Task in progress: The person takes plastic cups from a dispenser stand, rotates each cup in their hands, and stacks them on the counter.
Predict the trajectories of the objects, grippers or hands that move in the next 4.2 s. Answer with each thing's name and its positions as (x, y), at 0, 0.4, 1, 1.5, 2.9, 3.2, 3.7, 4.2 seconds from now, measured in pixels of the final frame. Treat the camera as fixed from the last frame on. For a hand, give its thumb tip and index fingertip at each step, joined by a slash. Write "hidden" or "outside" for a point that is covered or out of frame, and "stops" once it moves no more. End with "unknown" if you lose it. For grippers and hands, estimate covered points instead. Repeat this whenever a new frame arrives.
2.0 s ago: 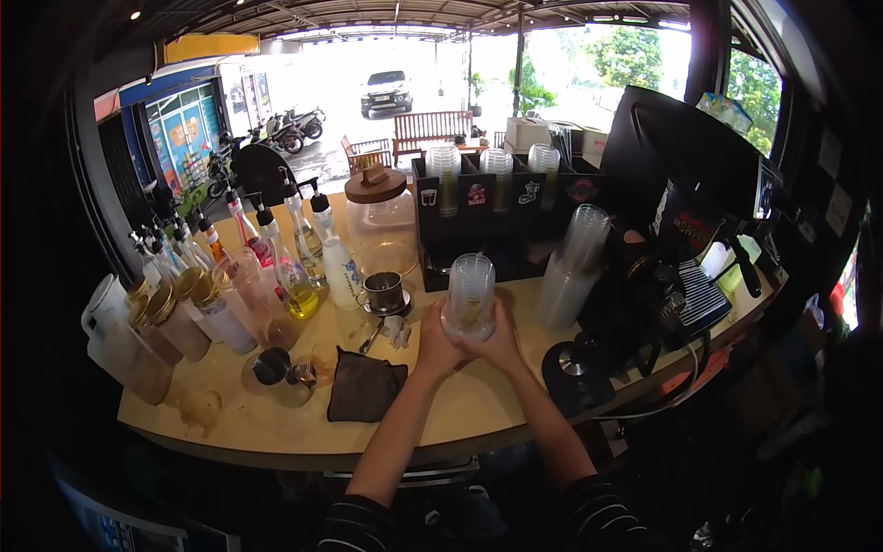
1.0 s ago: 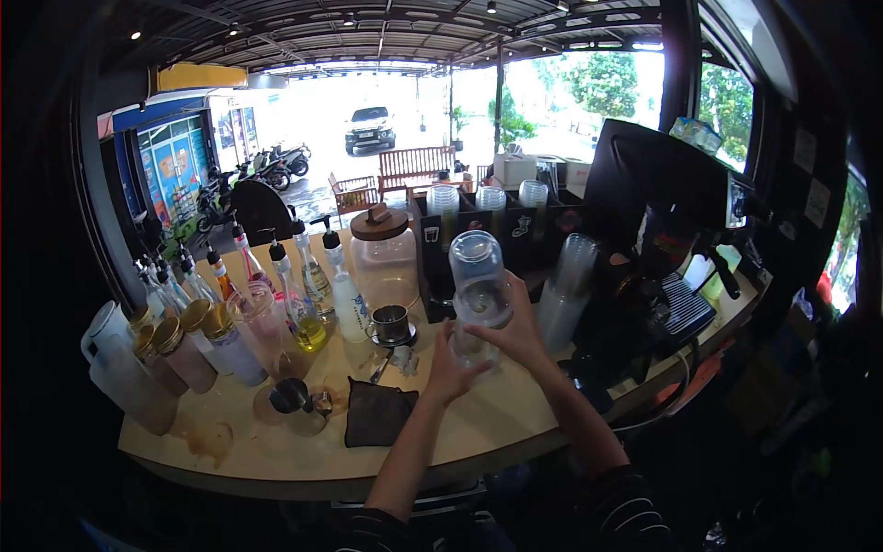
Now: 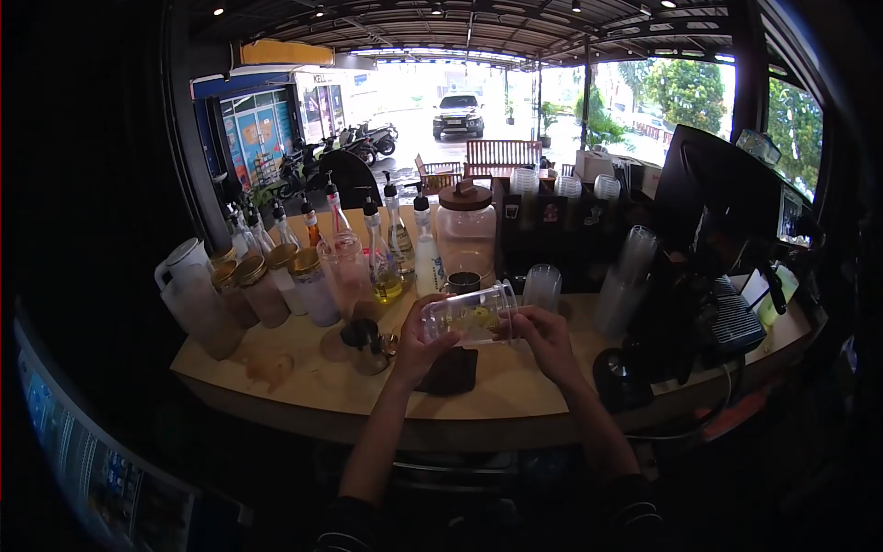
clear plastic cup with yellow logo: (470, 316) (470, 317) (474, 321) (464, 308) (570, 173) (570, 181) stops
right hand: (515, 317)/(501, 315) (516, 316)/(500, 316) (520, 319)/(503, 319) (497, 336)/(487, 323) (563, 171)/(565, 153) (563, 177)/(564, 166) (564, 194)/(565, 176) (562, 194)/(561, 181)

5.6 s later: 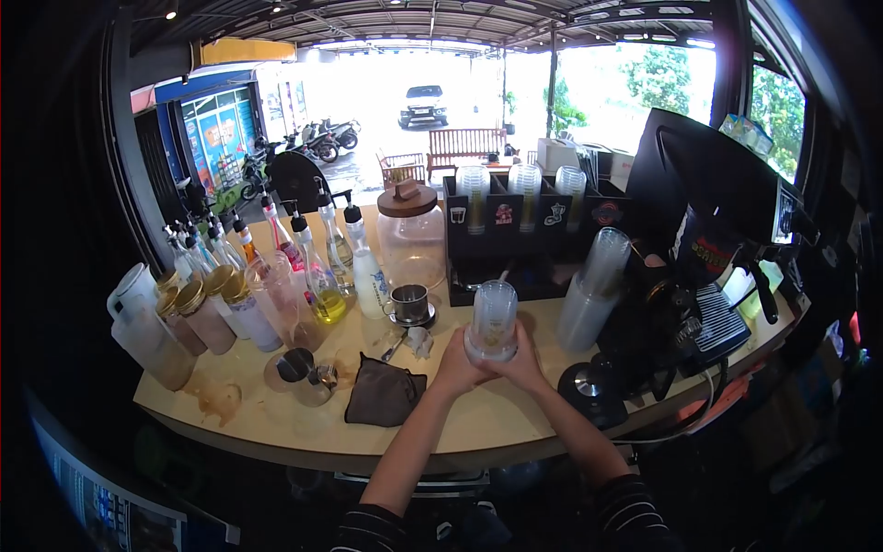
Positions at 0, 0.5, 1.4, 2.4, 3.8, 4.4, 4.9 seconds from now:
clear plastic cup with yellow logo: hidden hidden hidden (453, 317) (433, 355) (440, 360) (427, 344)
left hand: (505, 371)/(481, 327) (504, 370)/(482, 328) (506, 369)/(484, 326) (444, 323)/(422, 278) (415, 346)/(411, 329) (430, 368)/(417, 328) (445, 353)/(427, 324)
right hand: (479, 363)/(501, 319) (480, 363)/(503, 321) (479, 362)/(507, 320) (498, 360)/(514, 276) (478, 355)/(459, 341) (486, 353)/(467, 342) (470, 371)/(454, 356)

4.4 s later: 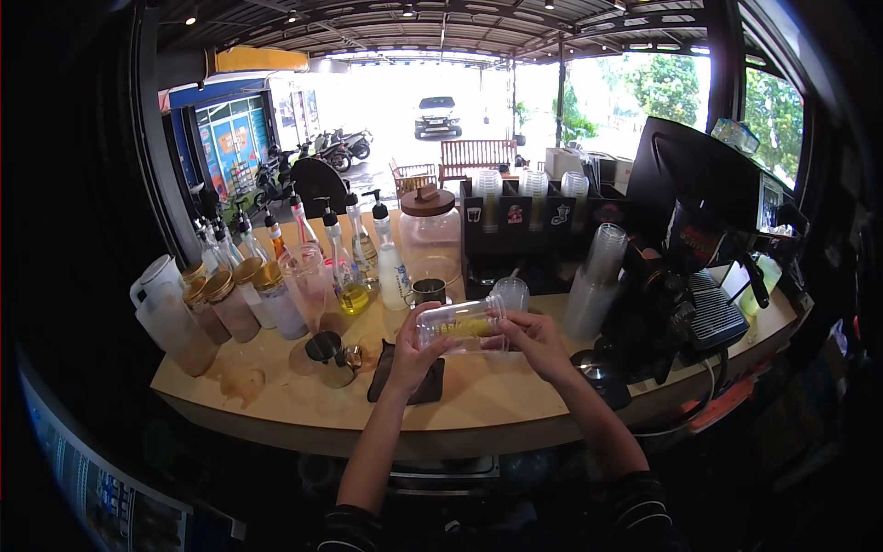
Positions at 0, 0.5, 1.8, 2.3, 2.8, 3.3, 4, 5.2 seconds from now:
stack of clear plastic cups: (508, 299) (508, 299) (508, 299) (508, 299) (508, 299) (508, 299) (508, 299) (512, 323)
clear plastic cup with yellow logo: (462, 327) (450, 315) (578, 165) (576, 177) stops
left hand: (452, 338)/(440, 306) (465, 325)/(449, 303) (545, 234)/(532, 191) (548, 240)/(534, 190) (547, 236)/(537, 189) (552, 223)/(536, 184) (476, 309)/(475, 296) (507, 350)/(498, 316)
right hand: (501, 322)/(485, 315) (487, 340)/(473, 330) (572, 162)/(569, 135) (571, 179)/(574, 161) (570, 188)/(570, 168) (564, 185)/(569, 175) (511, 330)/(540, 289) (510, 345)/(517, 316)

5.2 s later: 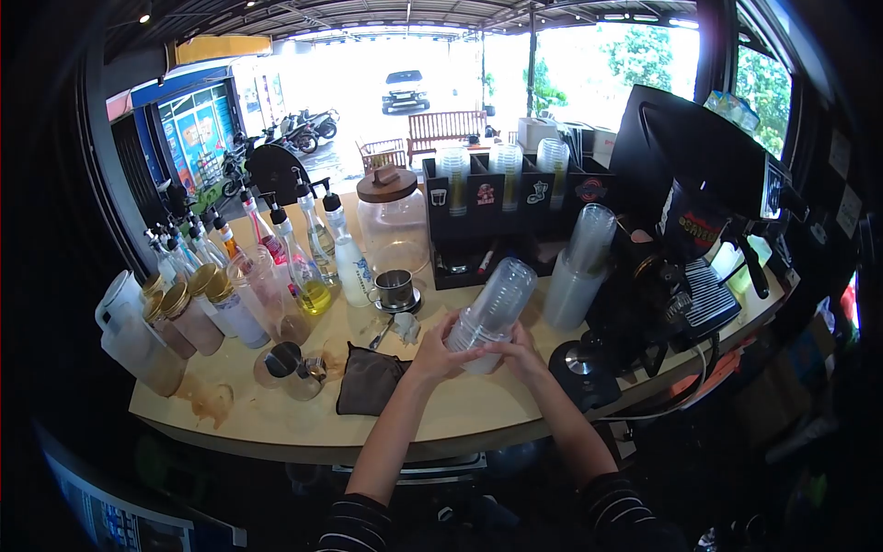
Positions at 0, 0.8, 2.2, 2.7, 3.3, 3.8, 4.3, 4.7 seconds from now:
stack of clear plastic cups: (488, 317) (470, 331) stops
clear plastic cup with yellow logo: hidden (454, 292) (456, 300) (450, 268) (517, 164) (454, 147) (452, 155) (450, 156)
left hand: (483, 353)/(471, 313) (457, 312)/(414, 277) (443, 321)/(412, 277) (472, 286)/(435, 251) (491, 226)/(456, 174) (451, 214)/(432, 174) stops
right hand: (487, 347)/(493, 310) (484, 315)/(489, 260) (506, 305)/(489, 284) (503, 314)/(499, 284) (508, 186)/(530, 125) (442, 149)/(442, 111) (447, 171)/(443, 144) (442, 174)/(442, 141)

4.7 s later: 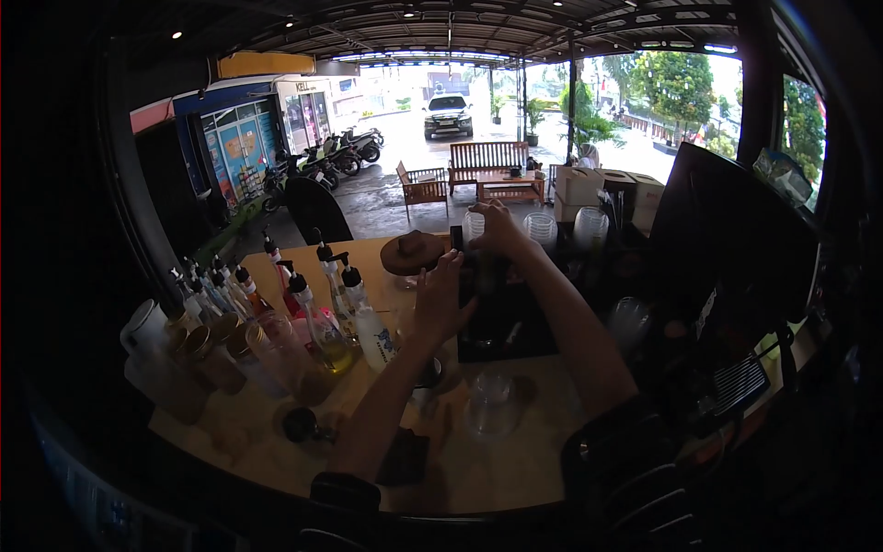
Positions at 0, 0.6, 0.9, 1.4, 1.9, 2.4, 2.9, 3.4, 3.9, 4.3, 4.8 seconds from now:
stack of clear plastic cups: (493, 403) (495, 399) (504, 388) (512, 388) (499, 382) (488, 396) stops
clear plastic cup with yellow logo: hidden hidden hidden hidden (552, 374) (497, 402) (440, 416) (449, 425) (460, 415) (492, 376) (554, 209)
left hand: (476, 299)/(460, 253) (481, 448)/(465, 393) (497, 441)/(473, 391) (509, 454)/(484, 401) (507, 434)/(476, 390) (471, 436)/(444, 393) (442, 453)/(404, 403) (444, 449)/(416, 399) (464, 428)/(436, 388) (514, 396)/(473, 346) (531, 297)/(514, 248)
right hand: (470, 248)/(472, 209) (490, 425)/(516, 369) (489, 422)/(511, 387) (501, 434)/(514, 400) (521, 422)/(563, 361) (528, 411)/(533, 373) (491, 418)/(479, 403) (504, 423)/(486, 410) (510, 431)/(494, 415) (534, 408)/(561, 354) (542, 203)/(564, 158)

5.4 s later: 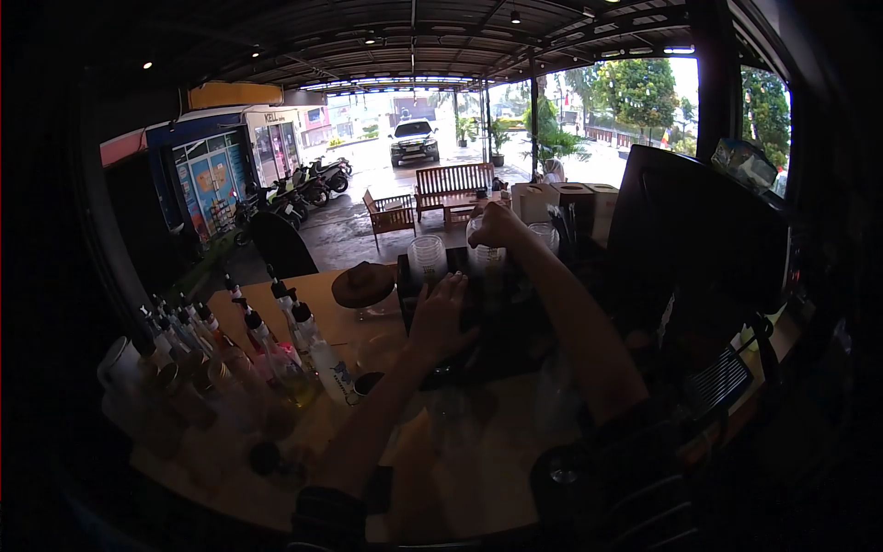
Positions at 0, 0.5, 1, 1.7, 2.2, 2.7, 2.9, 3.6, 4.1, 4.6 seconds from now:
stack of clear plastic cups: (453, 421) (453, 421) (453, 421) (460, 409) (465, 421) (439, 460) (423, 468) (433, 514) stops
clear plastic cup with yellow logo: hidden hidden hidden hidden hidden (475, 419) (505, 400) (479, 434) (402, 458) (388, 459)
left hand: (477, 328)/(463, 276) (477, 328)/(463, 277) (443, 364)/(433, 325) (433, 439)/(409, 411) (465, 470)/(415, 416) (450, 491)/(408, 441) (447, 488)/(407, 447) (433, 442)/(386, 408) (402, 491)/(373, 450) (392, 494)/(356, 439)
right hand: (473, 241)/(476, 220) (469, 265)/(478, 238) (438, 320)/(458, 264) (448, 427)/(461, 408) (444, 457)/(465, 409) (443, 466)/(471, 410) (461, 448)/(512, 385) (496, 454)/(516, 411) (449, 446)/(432, 428) (438, 456)/(419, 443)

